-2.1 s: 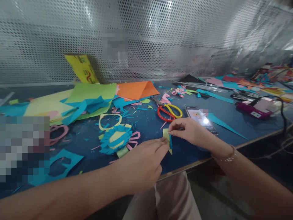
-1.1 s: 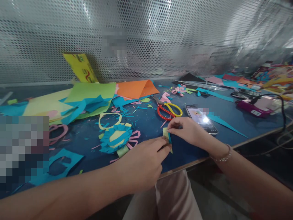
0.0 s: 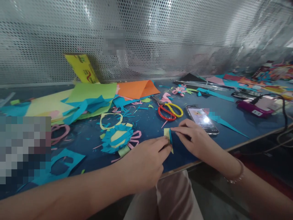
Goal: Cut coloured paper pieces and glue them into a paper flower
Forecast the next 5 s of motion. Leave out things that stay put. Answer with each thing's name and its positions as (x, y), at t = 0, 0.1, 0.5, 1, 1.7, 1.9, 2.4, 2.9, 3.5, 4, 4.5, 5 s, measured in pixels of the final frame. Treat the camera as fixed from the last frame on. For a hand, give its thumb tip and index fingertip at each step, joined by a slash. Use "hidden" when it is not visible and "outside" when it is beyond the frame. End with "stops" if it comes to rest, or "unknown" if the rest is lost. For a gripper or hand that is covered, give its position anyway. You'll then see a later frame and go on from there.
pale yellow notched paper ribbon: (167, 134) (167, 134) (167, 134) (167, 134) (167, 134) (167, 133) (166, 136) (171, 159) (136, 94) (108, 89) (100, 87) (104, 89)
thin blue paper strip: (171, 136) (171, 136) (171, 137) (171, 134) (170, 134) (170, 133) (169, 138) (174, 159) (140, 94) (114, 89) (106, 84) (109, 86)
scissors with red and yellow handles: (167, 109) (167, 109) (167, 109) (167, 109) (167, 109) (167, 109) (167, 109) (167, 109) (162, 110) (153, 98) (138, 114) (137, 114)
left hand: (166, 164)/(173, 153) (165, 164)/(174, 152) (165, 165)/(174, 153) (165, 164)/(175, 153) (163, 163)/(175, 150) (161, 161)/(173, 147) (166, 165)/(172, 152) (170, 182)/(177, 179) (131, 104)/(136, 100) (114, 91)/(116, 94) (109, 88)/(106, 94) (112, 89)/(110, 94)
right hand: (180, 133)/(171, 131) (180, 137)/(170, 135) (177, 141)/(168, 138) (182, 136)/(172, 124) (179, 140)/(171, 130) (183, 145)/(170, 135) (186, 145)/(178, 139) (195, 136)/(195, 141) (163, 112)/(166, 109) (149, 101)/(152, 98) (133, 121)/(134, 117) (133, 117)/(135, 121)

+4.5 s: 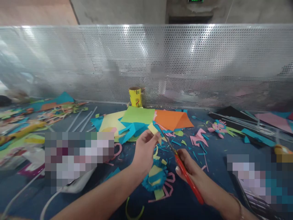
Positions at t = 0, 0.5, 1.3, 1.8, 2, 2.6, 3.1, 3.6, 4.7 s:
pale yellow notched paper ribbon: (154, 131) (156, 133) (156, 133) (159, 134) (162, 137) (157, 134) (159, 136) (160, 137) (174, 152)
thin blue paper strip: (158, 130) (160, 130) (160, 132) (163, 134) (166, 136) (161, 133) (162, 132) hidden hidden
scissors with red and yellow handles: (179, 161) (179, 163) (179, 162) (184, 155) (187, 157) (182, 163) (181, 162) (180, 158) (187, 150)
left hand: (160, 134)/(157, 137) (162, 135)/(159, 136) (160, 132)/(156, 137) (163, 135)/(160, 137) (166, 137)/(162, 141) (161, 135)/(160, 138) (162, 136)/(161, 139) (165, 137)/(163, 141) (178, 154)/(172, 162)
right hand: (175, 168)/(173, 160) (176, 166)/(175, 167) (177, 165)/(175, 168) (181, 157)/(180, 156) (181, 157)/(181, 151) (181, 164)/(175, 162) (178, 164)/(176, 163) (178, 160)/(177, 163) (176, 157)/(184, 147)

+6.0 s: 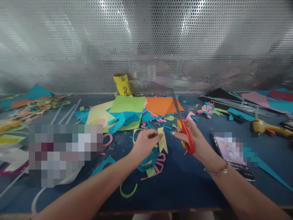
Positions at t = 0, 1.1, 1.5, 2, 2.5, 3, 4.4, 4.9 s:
pale yellow notched paper ribbon: (162, 139) (168, 148) (170, 151) (175, 157) (172, 150) (166, 144) (168, 149) (178, 163)
scissors with red and yellow handles: (182, 125) (193, 147) (195, 150) (197, 158) stops
right hand: (173, 134)/(180, 126) (190, 151)/(192, 142) (195, 156)/(197, 151) (285, 140)/(282, 135) unknown

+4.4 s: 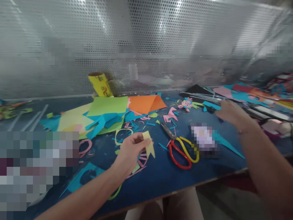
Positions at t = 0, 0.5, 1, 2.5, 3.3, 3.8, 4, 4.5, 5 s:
pale yellow notched paper ribbon: (149, 144) (160, 155) (162, 160) (164, 166) stops
yellow hot glue gun: hidden hidden (238, 104) (183, 141) (182, 141) (183, 144) (184, 147) (186, 151) (189, 157)
left hand: (153, 140)/(150, 139) (166, 152)/(162, 149) (166, 156)/(167, 147) (164, 176)/(166, 162) stops

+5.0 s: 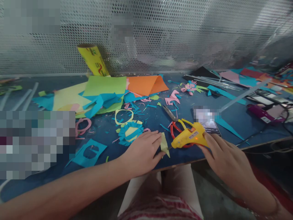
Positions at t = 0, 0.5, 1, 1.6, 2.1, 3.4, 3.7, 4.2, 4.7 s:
pale yellow notched paper ribbon: (164, 144) (164, 144) (160, 142) (159, 142) (159, 142) (159, 140) stops
yellow hot glue gun: (191, 136) (196, 140) (226, 99) (228, 101) (228, 101) (228, 101) (228, 101) (228, 101) hidden
thin blue paper strip: (164, 127) (164, 127) (164, 127) (162, 127) (163, 139) (162, 143) (162, 145) (162, 142) (163, 142)
left hand: (165, 153)/(165, 140) (165, 154)/(165, 140) (160, 148)/(160, 138) (157, 147)/(158, 140) (156, 150)/(160, 140) (155, 152)/(160, 143) (154, 157)/(162, 149) (153, 157)/(163, 149) (155, 158)/(163, 153)
right hand: (203, 149)/(200, 139) (207, 149)/(207, 136) (217, 100)/(221, 102) (163, 127)/(163, 127) (162, 132)/(161, 128) (164, 137)/(161, 137) stops

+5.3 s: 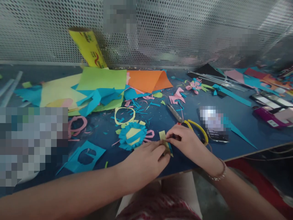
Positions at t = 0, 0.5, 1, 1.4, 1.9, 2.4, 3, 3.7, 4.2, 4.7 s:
thin blue paper strip: (169, 145) (168, 144) (168, 143) (168, 143) (169, 143) (167, 141) (167, 139) stops
right hand: (169, 139)/(167, 140) (168, 137)/(165, 139) (168, 136)/(164, 137) (168, 135)/(165, 138) (167, 135)/(163, 137) (177, 140)/(166, 137) (182, 149)/(169, 140) (184, 162)/(167, 153) (184, 158)/(172, 147) (183, 161)/(169, 148)

